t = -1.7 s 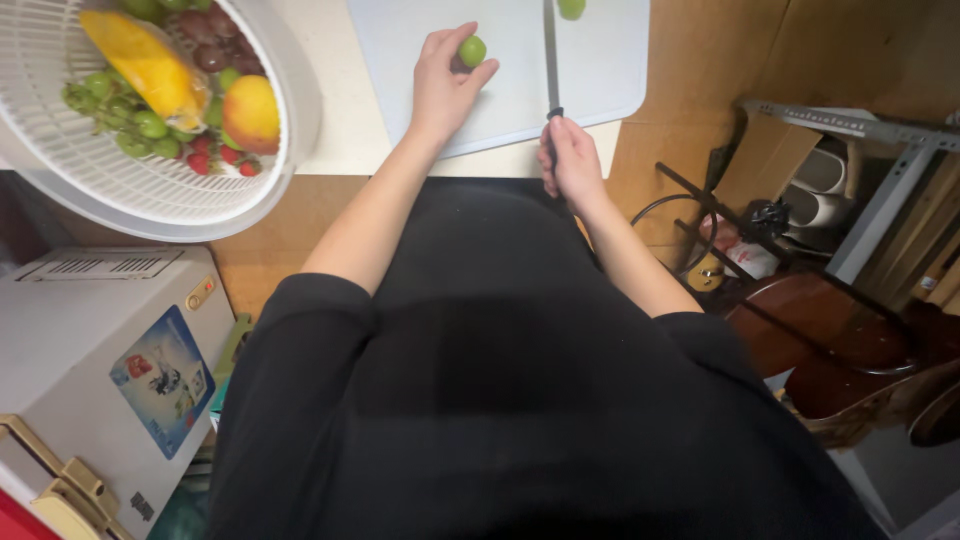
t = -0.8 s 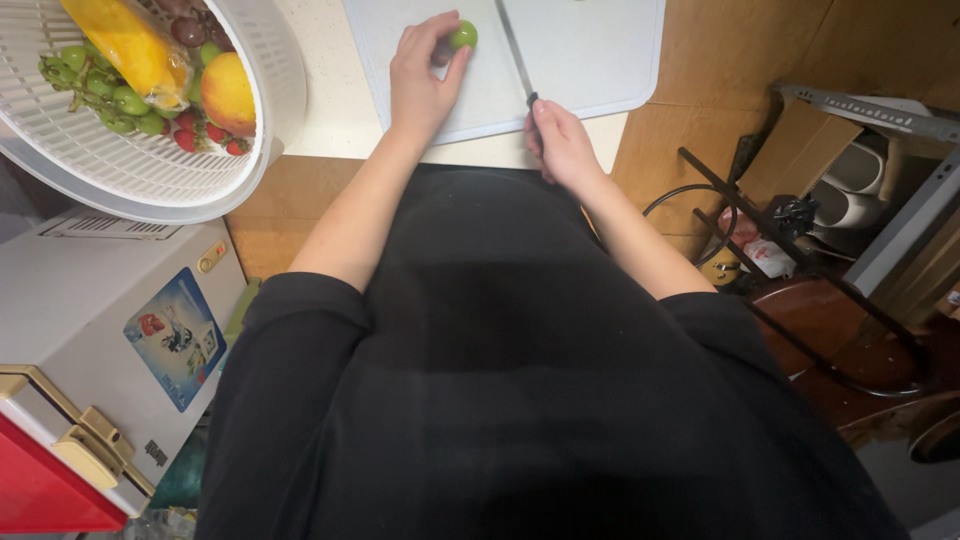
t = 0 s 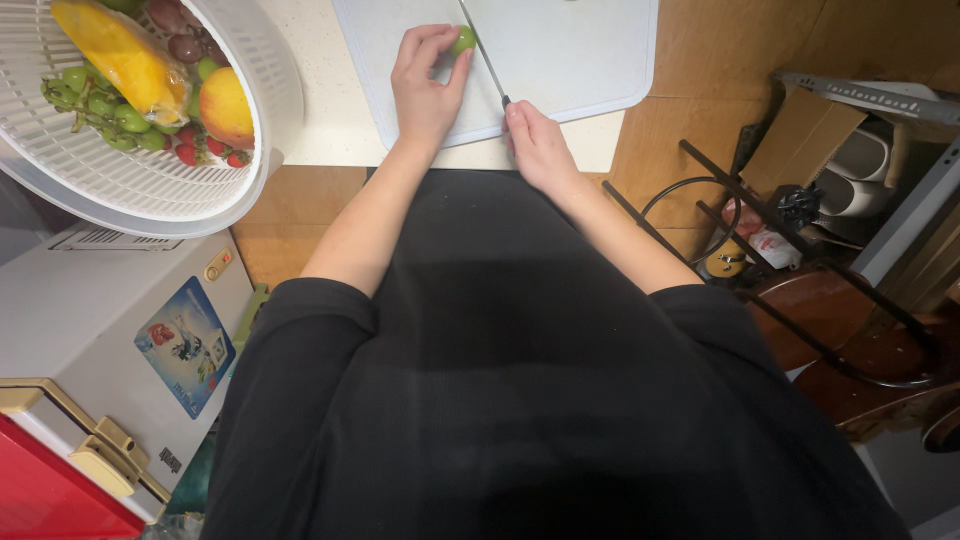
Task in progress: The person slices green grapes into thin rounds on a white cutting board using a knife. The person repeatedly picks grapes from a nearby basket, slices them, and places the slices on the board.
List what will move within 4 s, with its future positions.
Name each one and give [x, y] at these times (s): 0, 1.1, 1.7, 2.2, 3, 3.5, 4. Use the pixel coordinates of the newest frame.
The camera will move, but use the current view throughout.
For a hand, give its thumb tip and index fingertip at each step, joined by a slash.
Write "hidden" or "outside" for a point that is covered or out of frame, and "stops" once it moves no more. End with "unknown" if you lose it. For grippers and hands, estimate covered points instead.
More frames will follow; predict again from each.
black-handled knife: [489, 66] [514, 109] outside outside [497, 60] [473, 82] [472, 77]
green grape: [463, 39] [451, 30] [445, 63] [438, 70] [452, 46] stops
small grape end piece: hidden [489, 66] [517, 59] outside hidden hidden hidden
left hand: [467, 53]/[457, 35] [459, 37]/[445, 21] [463, 53]/[460, 41] [416, 78]/[416, 60] [453, 62]/[444, 39] [449, 55]/[437, 41] [448, 55]/[436, 41]
right hand: [511, 107]/[506, 132] [537, 140]/[541, 155] [539, 50]/[557, 40] outside [523, 106]/[502, 123] [494, 117]/[480, 131] [492, 112]/[483, 124]

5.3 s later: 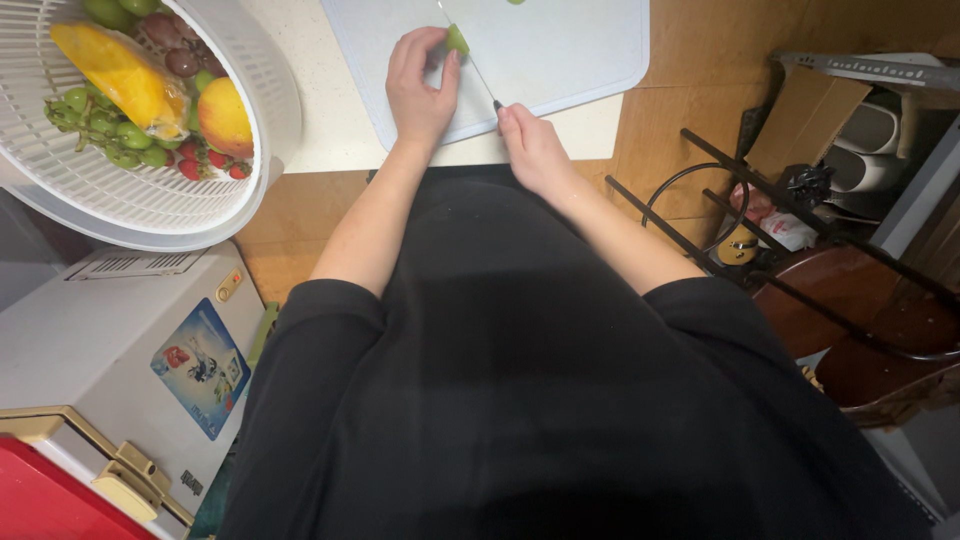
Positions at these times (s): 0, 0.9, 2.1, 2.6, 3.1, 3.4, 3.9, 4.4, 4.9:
black-handled knife: [478, 72] [470, 65] [477, 71] [470, 66] [485, 94] [502, 87] [522, 66] [478, 73] [476, 75]
right hand: [505, 112]/[505, 130] [492, 101]/[496, 120] [501, 111]/[502, 129] [492, 104]/[497, 124] [509, 127]/[514, 145] [526, 133]/[526, 158] [541, 117]/[535, 144] [503, 114]/[503, 139] [498, 113]/[500, 135]

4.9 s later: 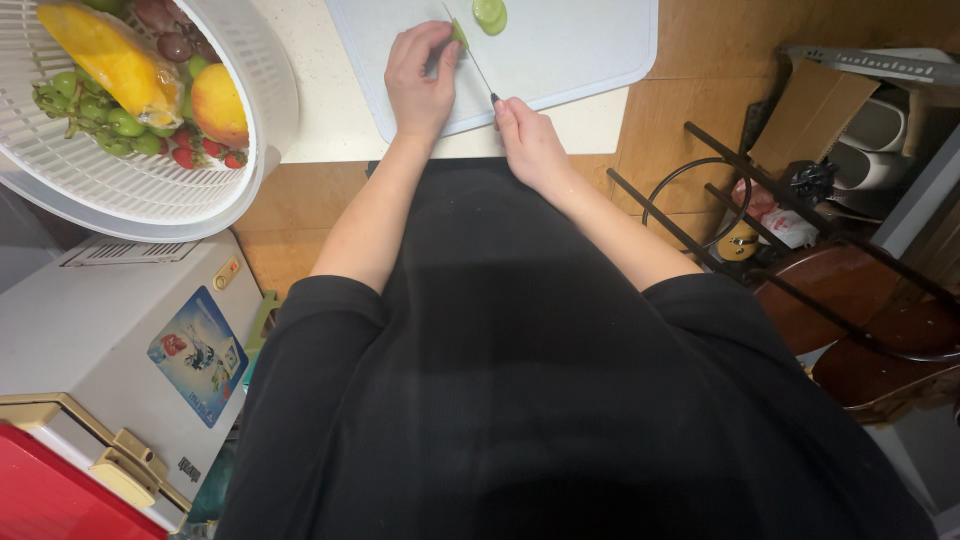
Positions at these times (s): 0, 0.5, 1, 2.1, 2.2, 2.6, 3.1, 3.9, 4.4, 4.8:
black-handled knife: [477, 64] [476, 63] [474, 64] [492, 97] [503, 106] [539, 56] [550, 47] outside outside outside
green grape: [456, 36] [455, 37] [454, 36] [453, 34] [448, 32] [447, 33] [476, 42] hidden hidden hidden
stack of green grape slices: [489, 13] [489, 13] [489, 13] [489, 13] [489, 13] [489, 13] [489, 13] [489, 13] outside outside
left hand: [455, 44]/[447, 34] [452, 43]/[447, 40] [453, 43]/[446, 43] [442, 31]/[438, 30] [436, 27]/[434, 24] [462, 52]/[447, 6] [474, 57]/[478, 5] outside [434, 302]/[435, 290] [390, 164]/[384, 150]
right hand: [499, 104]/[500, 127] [500, 103]/[500, 125] [498, 102]/[499, 125] [521, 132]/[524, 146] [534, 140]/[537, 156] [563, 102]/[561, 128] [575, 92]/[568, 122] [523, 59]/[550, 39] [520, 9]/outside [549, 4]/outside

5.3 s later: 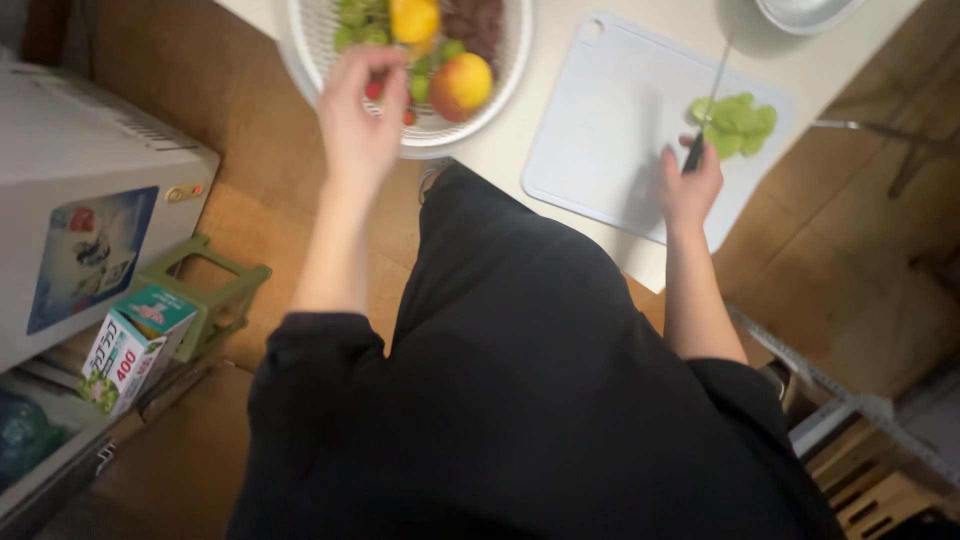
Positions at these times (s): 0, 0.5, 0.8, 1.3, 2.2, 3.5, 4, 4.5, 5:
black-handled knife: [711, 99] [619, 106] [601, 132] [573, 117] [566, 128] [580, 147] [615, 140] [667, 149] [663, 154]
bunch of green grapes: [360, 23] [368, 34] [372, 39] [382, 36] [396, 46] [385, 22] stops
cluster of large green grapes: hidden hidden hidden hidden hidden hidden [403, 55] [434, 36] [432, 25]
right hand: [667, 153]/[684, 144] [567, 154]/[578, 154] [544, 167]/[556, 170] [518, 153]/[532, 155] [512, 162]/[523, 165] [526, 177]/[537, 179] [565, 178]/[577, 178] [621, 191]/[631, 188] [625, 191]/[634, 190]

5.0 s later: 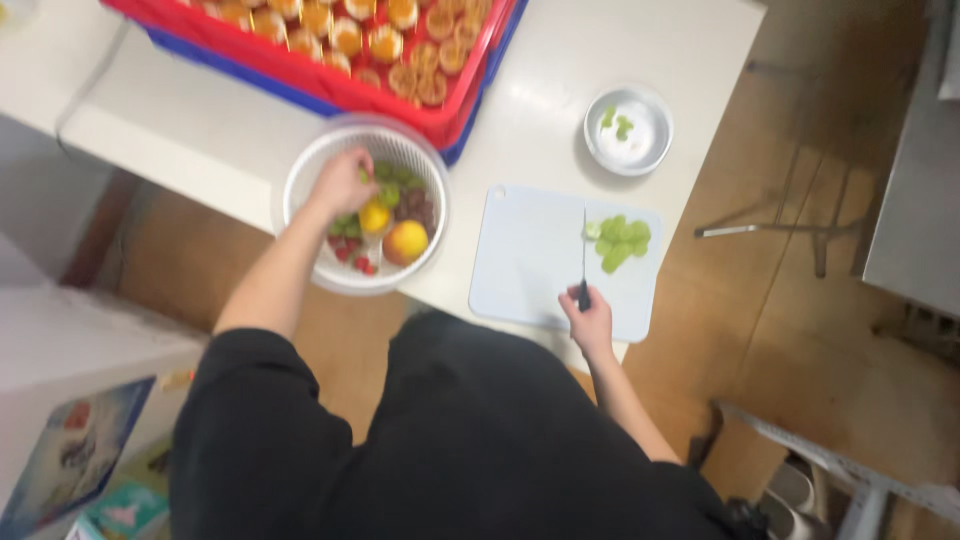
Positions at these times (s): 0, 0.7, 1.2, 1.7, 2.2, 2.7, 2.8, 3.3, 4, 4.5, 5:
black-handled knife: [583, 262] [597, 271] [565, 268] [550, 284] [550, 279] [560, 308] [569, 318] [611, 285] [604, 280] [590, 255] [592, 273]
green grape: [365, 175] [532, 239] [544, 249] [539, 260] [540, 260] [540, 253] [538, 255] [532, 252] [523, 249] [548, 240] [548, 244]
small grape end piece: hidden hidden hidden hidden hidden [553, 281] [562, 291] [575, 287] hidden hidden hidden
cluster of large green grapes: [387, 195] [416, 157] stops
left hand: [375, 186]/[367, 172] [541, 255]/[541, 222] [542, 258]/[542, 240] [540, 267]/[535, 254] [543, 269]/[538, 255] [543, 262]/[534, 250] [541, 262]/[535, 248] [566, 295]/[570, 279] [569, 198]/[567, 181] [554, 250]/[555, 235] [554, 257]/[554, 237]
right hand: [561, 295]/[570, 294] [571, 304]/[577, 305] [565, 297]/[550, 303] [555, 306]/[543, 314] [554, 300]/[542, 311] [568, 332]/[565, 347] [579, 341]/[578, 354] [611, 299]/[604, 310] [605, 294]/[595, 305] [594, 281]/[583, 293] [591, 300]/[577, 312]

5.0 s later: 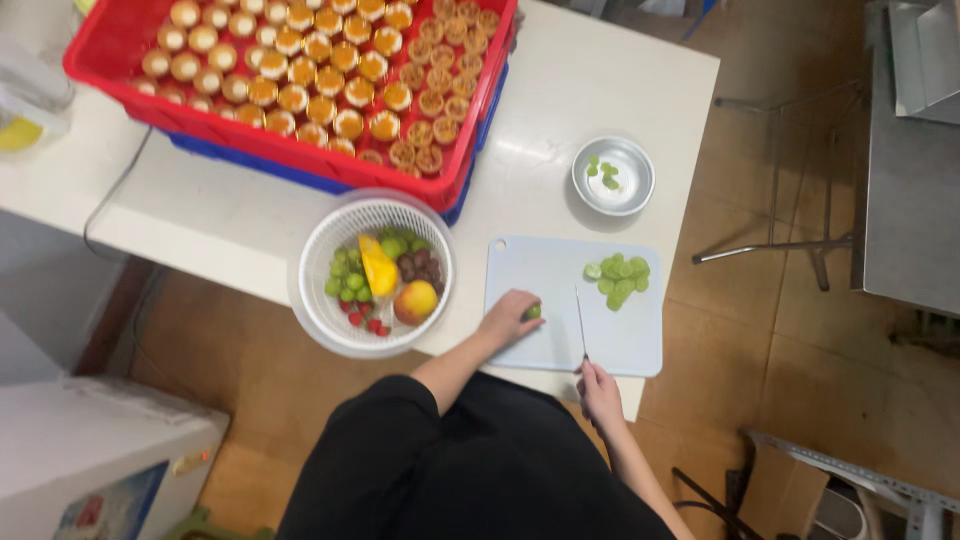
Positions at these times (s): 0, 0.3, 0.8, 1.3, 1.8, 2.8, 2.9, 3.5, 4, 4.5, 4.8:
black-handled knife: [582, 333] [571, 328] [571, 326] [566, 327] [541, 335] [541, 331] [542, 336] [549, 333] [543, 330] [541, 350] [560, 341]
right hand: [586, 361]/[575, 375] [573, 354]/[561, 368] [576, 355]/[565, 369] [569, 358]/[556, 368] [547, 355]/[537, 362] [543, 348]/[541, 361] [545, 356]/[543, 369] [553, 358]/[547, 371] [546, 351]/[544, 364] [545, 372]/[543, 386] [558, 369]/[552, 388]

